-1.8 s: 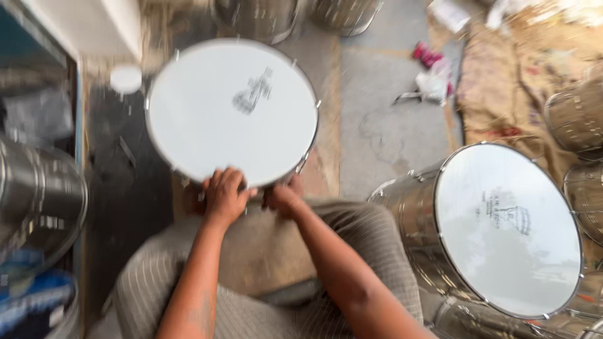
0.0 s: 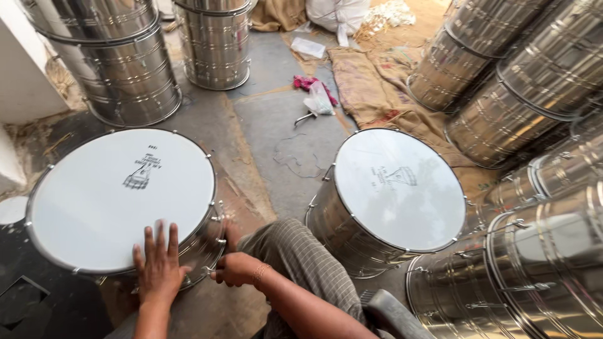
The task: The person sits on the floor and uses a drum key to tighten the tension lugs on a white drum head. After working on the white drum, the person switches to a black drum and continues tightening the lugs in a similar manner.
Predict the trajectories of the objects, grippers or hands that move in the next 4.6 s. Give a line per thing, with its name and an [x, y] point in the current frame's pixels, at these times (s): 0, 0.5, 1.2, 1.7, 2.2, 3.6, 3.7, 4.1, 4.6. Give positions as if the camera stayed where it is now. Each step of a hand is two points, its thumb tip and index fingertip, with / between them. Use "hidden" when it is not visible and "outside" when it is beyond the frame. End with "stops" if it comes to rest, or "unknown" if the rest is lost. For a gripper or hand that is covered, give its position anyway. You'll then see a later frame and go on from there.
steel drum with white head: [122, 205] [140, 181] [157, 158] [132, 180] [91, 213] stops
small metal drum key wrench: [211, 273] [225, 220] [222, 173] [293, 90] [216, 237] [164, 279] [166, 279] [167, 284] [111, 246]
right hand: [213, 275]/[223, 282] [227, 230]/[227, 233] [221, 183]/[222, 174] [286, 105]/[288, 105] [219, 241]/[217, 242] [171, 284]/[174, 275] [172, 284]/[179, 276] [174, 288]/[181, 282] [113, 259]/[120, 257]

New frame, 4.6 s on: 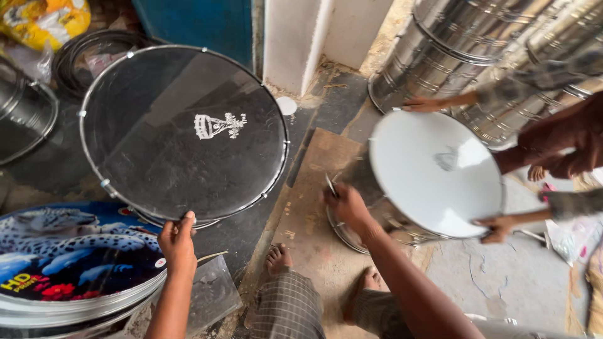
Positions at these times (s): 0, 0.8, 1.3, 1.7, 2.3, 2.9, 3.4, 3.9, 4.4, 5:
steel drum with black head: [184, 134] [208, 129] [334, 164] [344, 179] [361, 190] [363, 188] [363, 176] [355, 171] [353, 170] [360, 170]
small metal drum key wrench: [331, 186] [277, 60] [434, 160] [438, 202] [432, 226] [319, 293] [314, 260] [356, 250] [308, 264] [357, 249]
left hand: [192, 215]/[190, 224] [195, 223]/[192, 228] [259, 167]/[253, 170] [268, 158]/[258, 160] [361, 270]/[357, 253] [344, 258]/[340, 250] [345, 253]/[341, 245] [336, 246]/[335, 238] [344, 248]/[339, 240] [344, 248]/[342, 242]
right hand: [324, 195]/[326, 197] [269, 73]/[284, 64] [419, 169]/[419, 174] [424, 201]/[429, 203] [426, 230]/[429, 230] [316, 290]/[316, 287] [300, 260]/[302, 256] [337, 259]/[336, 260] [299, 271]/[298, 268] [330, 265]/[330, 260]

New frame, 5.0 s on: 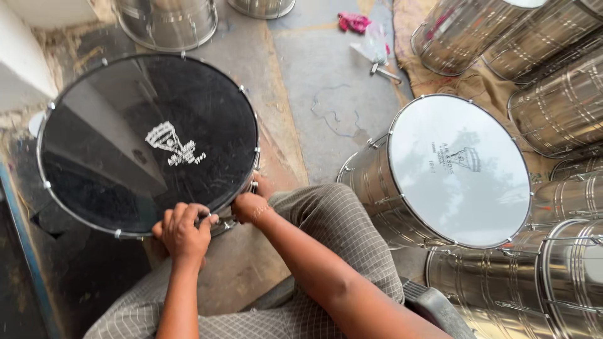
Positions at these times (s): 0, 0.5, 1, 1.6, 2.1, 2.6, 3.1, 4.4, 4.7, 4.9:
steel drum with black head: [149, 145] [152, 149] [154, 147] [150, 144] [153, 149] [173, 143] [183, 143] [185, 163] [187, 155] [178, 154]
small metal drum key wrench: [253, 188] [220, 236] [256, 189] [227, 224] [226, 231] [242, 213] [258, 197] [275, 198] [247, 260] [234, 245]
left hand: [215, 215]/[206, 214] [217, 214]/[205, 214] [218, 213]/[206, 213] [213, 213]/[202, 213] [216, 212]/[205, 212] [224, 209]/[213, 206] [234, 206]/[222, 206] [223, 221]/[207, 223] [237, 221]/[225, 214] [236, 222]/[224, 215]
right hand: [243, 221]/[240, 217] [217, 248]/[214, 244] [251, 219]/[251, 213] [230, 241]/[228, 234] [215, 244]/[213, 244] [217, 223]/[214, 228] [254, 202]/[249, 198] [275, 193]/[278, 186] [242, 257]/[242, 252] [227, 254]/[225, 245]

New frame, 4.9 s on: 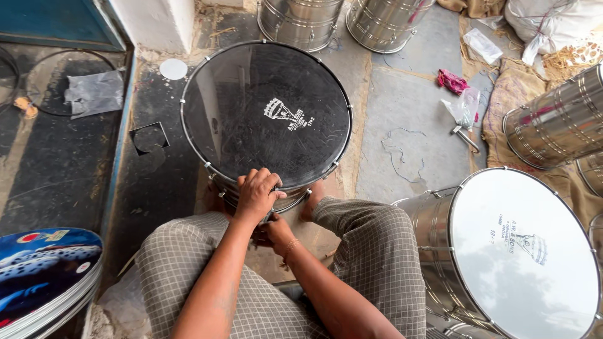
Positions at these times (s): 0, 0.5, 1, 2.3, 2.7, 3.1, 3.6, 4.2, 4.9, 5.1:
small metal drum key wrench: [269, 218] [287, 206] hidden [273, 208] [284, 211] hidden hidden [296, 201] [274, 209] [308, 191]
right hand: [259, 223]/[261, 215] [282, 220]/[282, 212] [253, 215]/[251, 213] [273, 218]/[271, 212] [278, 220]/[278, 219] [255, 202]/[252, 201] [273, 222]/[274, 225] [285, 214]/[288, 216] [271, 208]/[271, 211] [287, 211]/[289, 212]

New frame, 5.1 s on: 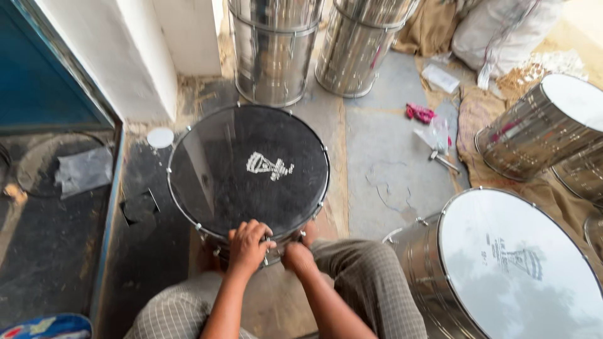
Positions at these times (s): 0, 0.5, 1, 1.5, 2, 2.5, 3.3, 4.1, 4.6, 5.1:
small metal drum key wrench: [300, 236] [269, 275] [266, 271] [264, 267] [284, 242] [293, 235] [309, 222] [318, 208] [255, 273] [258, 268]
left hand: [274, 245]/[268, 235] [275, 243]/[269, 233] [277, 241]/[270, 231] [277, 240]/[269, 230] [276, 241]/[271, 231] [199, 210]/[193, 219] [264, 235]/[253, 228] [266, 239]/[257, 233] stops
right hand: [282, 260]/[284, 261] [267, 279]/[265, 279] [251, 257]/[250, 253] [260, 270]/[260, 271] [280, 260]/[282, 264] [309, 223]/[305, 222] [303, 224]/[304, 220] [313, 207]/[314, 206] [254, 273]/[254, 272] [243, 253]/[243, 253]

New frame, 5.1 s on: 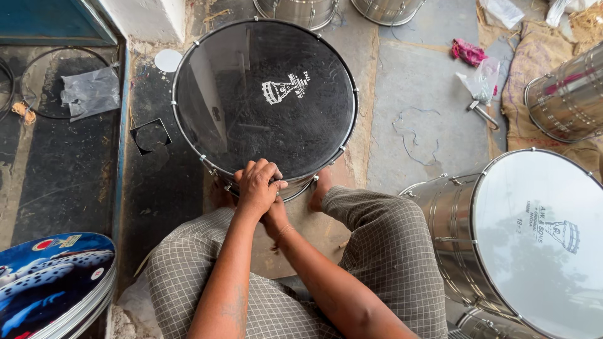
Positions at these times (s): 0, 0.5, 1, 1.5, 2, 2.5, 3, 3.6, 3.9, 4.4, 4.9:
small metal drum key wrench: [272, 212] [274, 208] [292, 196] [309, 185] [292, 198] [271, 213] [289, 195] [304, 188] [311, 184] [296, 194] [280, 204]
right hand: [258, 197]/[258, 196] [273, 216]/[273, 212] [254, 197]/[255, 198] [297, 203]/[296, 210] [253, 197]/[253, 190] [266, 203]/[262, 204] [289, 200]/[289, 202] [258, 200]/[261, 194] [300, 202]/[300, 203] [260, 202]/[262, 192] [280, 208]/[280, 208]

